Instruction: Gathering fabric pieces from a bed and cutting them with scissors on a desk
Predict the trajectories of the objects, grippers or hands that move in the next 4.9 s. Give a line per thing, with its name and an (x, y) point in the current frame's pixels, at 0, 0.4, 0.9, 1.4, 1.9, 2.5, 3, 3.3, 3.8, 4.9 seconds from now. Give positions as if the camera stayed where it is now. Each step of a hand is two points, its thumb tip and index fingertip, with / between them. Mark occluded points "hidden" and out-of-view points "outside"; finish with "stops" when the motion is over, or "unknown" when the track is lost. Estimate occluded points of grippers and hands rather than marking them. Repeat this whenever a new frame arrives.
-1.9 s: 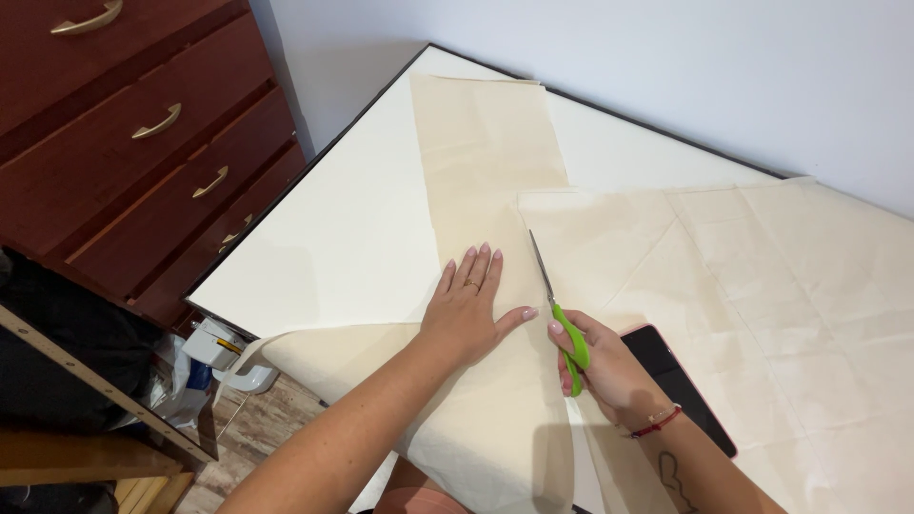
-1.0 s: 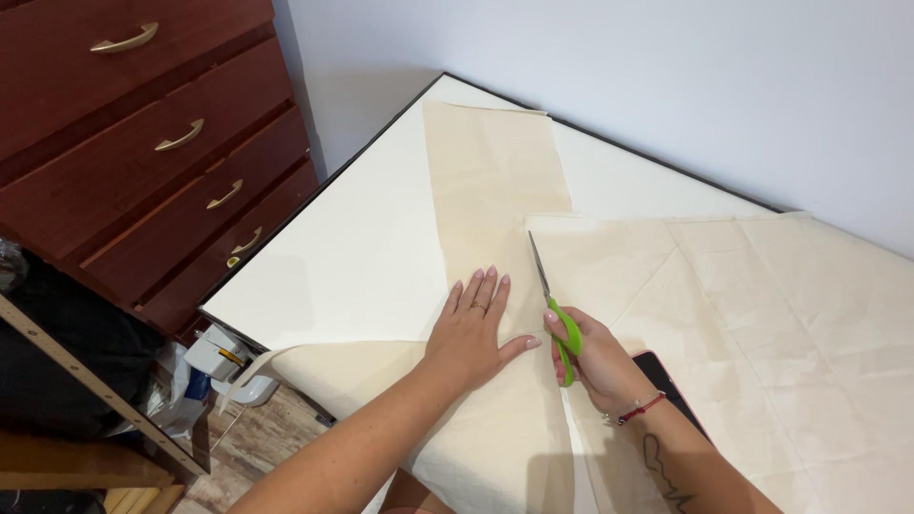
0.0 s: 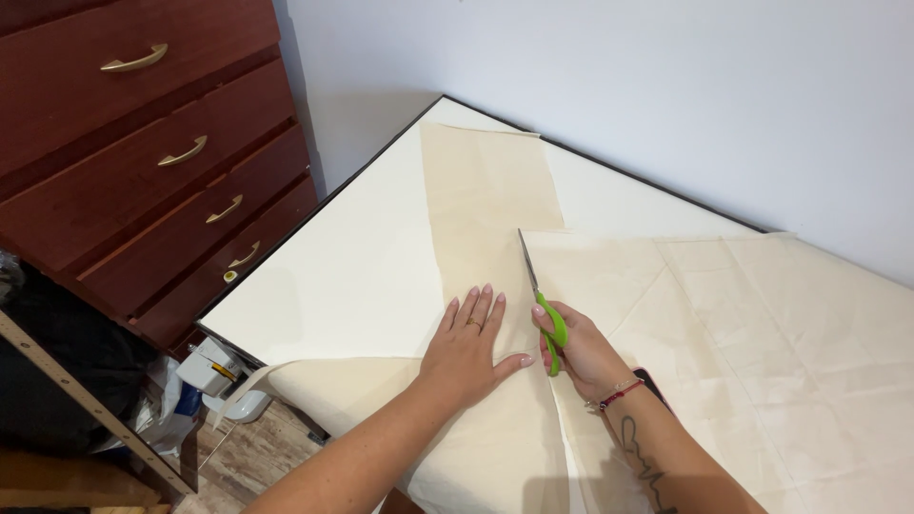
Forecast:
green-handled scissors: (540, 298) (539, 302) (538, 287) (532, 275) (531, 274) (698, 384) (843, 405) (845, 412) (841, 455) (899, 368)
narrow beige fabric piece: (481, 300) (482, 301) (482, 314) (478, 318) (478, 318) (478, 336) (482, 349) (480, 355) (484, 373) (430, 278)
large beige fabric sheet: (735, 364) (735, 364) (735, 364) (735, 364) (735, 364) (735, 364) (735, 364) (756, 405) (749, 417) (694, 382)
left hand: (534, 353)/(502, 301) (526, 328)/(503, 292) (510, 276)/(491, 246) (511, 278)/(490, 249) (510, 279)/(490, 250) (497, 283)/(481, 247) (592, 502)/(590, 418) outside/(656, 454) outside/(660, 458) (534, 356)/(553, 315)
right hand: (533, 306)/(528, 315) (531, 312)/(528, 311) (530, 291)/(524, 299) (526, 277)/(522, 289) (521, 282)/(520, 289) (675, 424)/(683, 372) (807, 434)/(847, 405) (810, 432)/(848, 407) (813, 493)/(864, 461) (828, 385)/(848, 351)

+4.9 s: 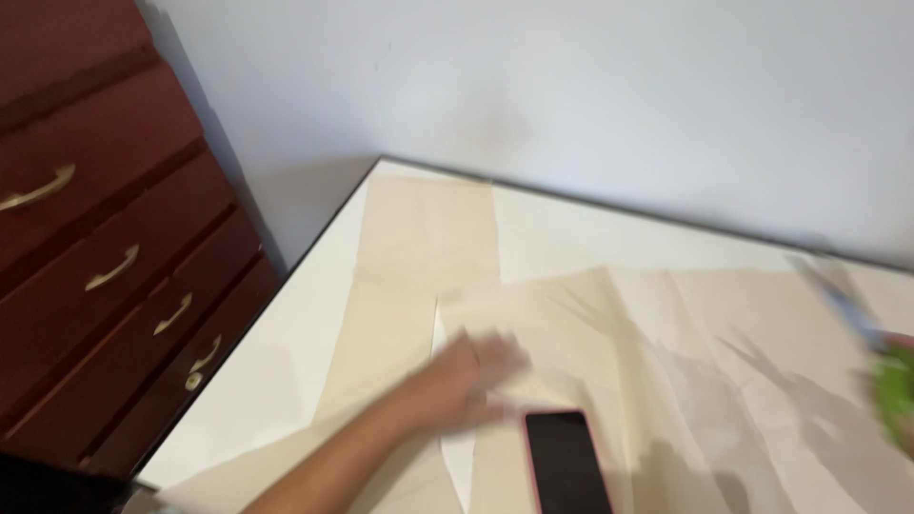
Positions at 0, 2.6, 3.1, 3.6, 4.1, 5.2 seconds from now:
green-handled scissors: (878, 347) hidden (629, 351) (610, 343) (596, 339) (569, 359)
narrow beige fabric piece: (388, 350) (385, 393) (372, 367) (397, 314) (384, 309) (406, 373)
large beige fabric sheet: (685, 393) (629, 412) stops
left hand: (512, 412)/(525, 360) (506, 455)/(463, 436) (484, 352)/(482, 340) (506, 352)/(490, 355) (509, 367)/(497, 346) (495, 338)/(486, 333)

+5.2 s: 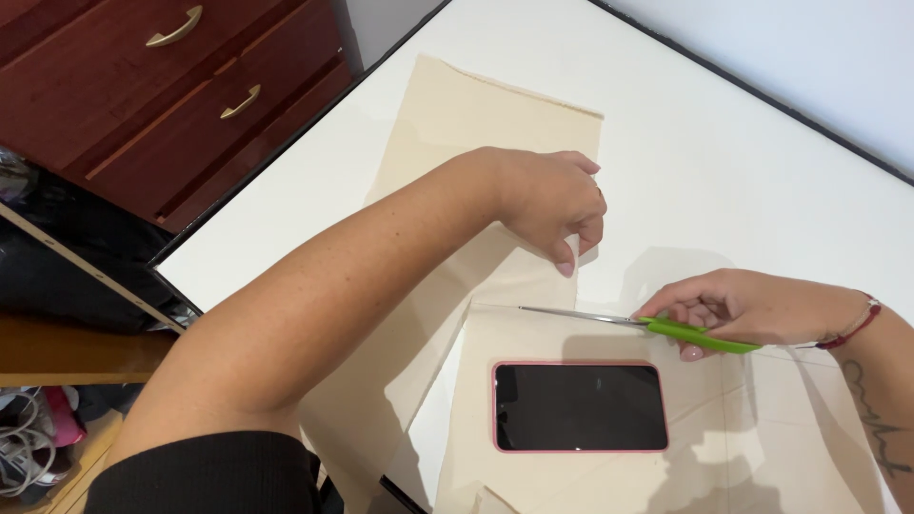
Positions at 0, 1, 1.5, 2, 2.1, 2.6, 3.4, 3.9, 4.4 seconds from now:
green-handled scissors: (650, 324) (644, 324) (629, 322) (629, 321) (630, 321) (607, 316) (604, 317) (582, 313) (578, 312)
narrow beige fabric piece: (450, 271) (448, 281) (449, 282) (447, 286) stops
left hand: (570, 271)/(561, 259) (573, 271)/(569, 257) (573, 270)/(565, 258) (573, 269)/(570, 256) (574, 269)/(570, 256) (577, 271)/(574, 255) (579, 269)/(574, 252) stops
right hand: (676, 353)/(634, 335) (680, 351)/(632, 329) (661, 346)/(619, 330) (662, 344)/(617, 330) (663, 345)/(618, 329) (640, 346)/(598, 322) (635, 345)/(593, 322) (604, 349)/(601, 336) (604, 347)/(606, 339)

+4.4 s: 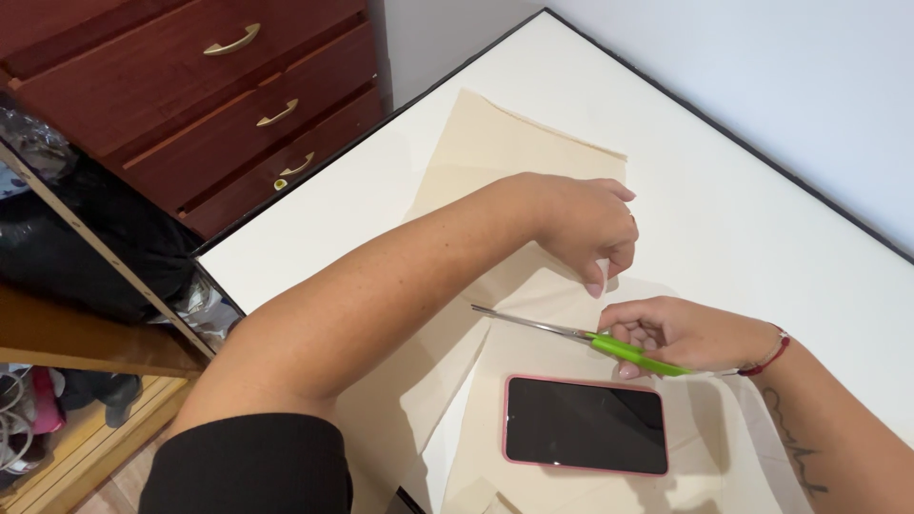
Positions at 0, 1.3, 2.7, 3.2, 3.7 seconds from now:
green-handled scissors: (590, 338) (584, 333) (718, 430) (849, 385) (810, 371)
narrow beige fabric piece: (460, 311) (467, 339) (438, 284) (500, 276) (461, 329)
left hand: (598, 294)/(594, 278) (600, 290)/(598, 273) (518, 255)/(515, 196) (593, 175)/(623, 122) (287, 411)/(233, 375)
right hand: (613, 374)/(615, 366) (606, 365)/(622, 351) (754, 498)/(735, 429) (835, 412)/(873, 390) (756, 351)/(774, 322)

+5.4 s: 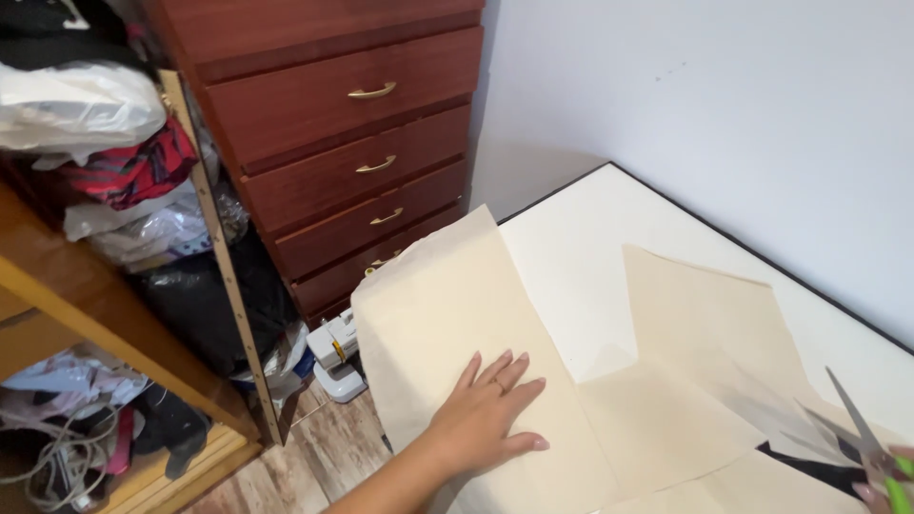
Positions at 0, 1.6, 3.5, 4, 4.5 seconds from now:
green-handled scissors: (878, 457) hidden hidden hidden (854, 482)
phone in pink case: (814, 465) hidden hidden hidden (696, 406)
narrow beige fabric piece: (550, 407) (563, 423) (521, 394) (526, 393) (530, 402)
left hand: (545, 442)/(544, 381) (548, 443)/(548, 386) (373, 340)/(372, 329) (159, 392)/(159, 397) (400, 431)/(395, 383)

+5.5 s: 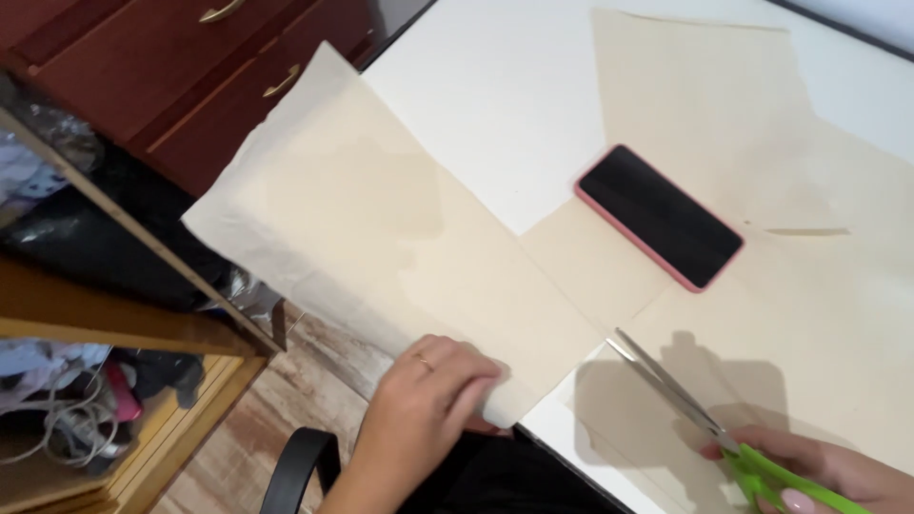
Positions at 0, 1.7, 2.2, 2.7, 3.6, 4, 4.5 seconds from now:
green-handled scissors: (728, 444) (769, 437) (753, 428) (730, 443) (674, 410) stops
left hand: (495, 375)/(495, 375) outside/(42, 355) (225, 438)/(196, 390) (506, 434)/(542, 384) (510, 414)/(533, 406) stops
right hand: (783, 494)/(720, 439) (816, 495)/(746, 440) (793, 478)/(737, 430) (787, 497)/(729, 436) (694, 464)/(650, 421) (684, 455)/(645, 418) (687, 460)/(650, 413)

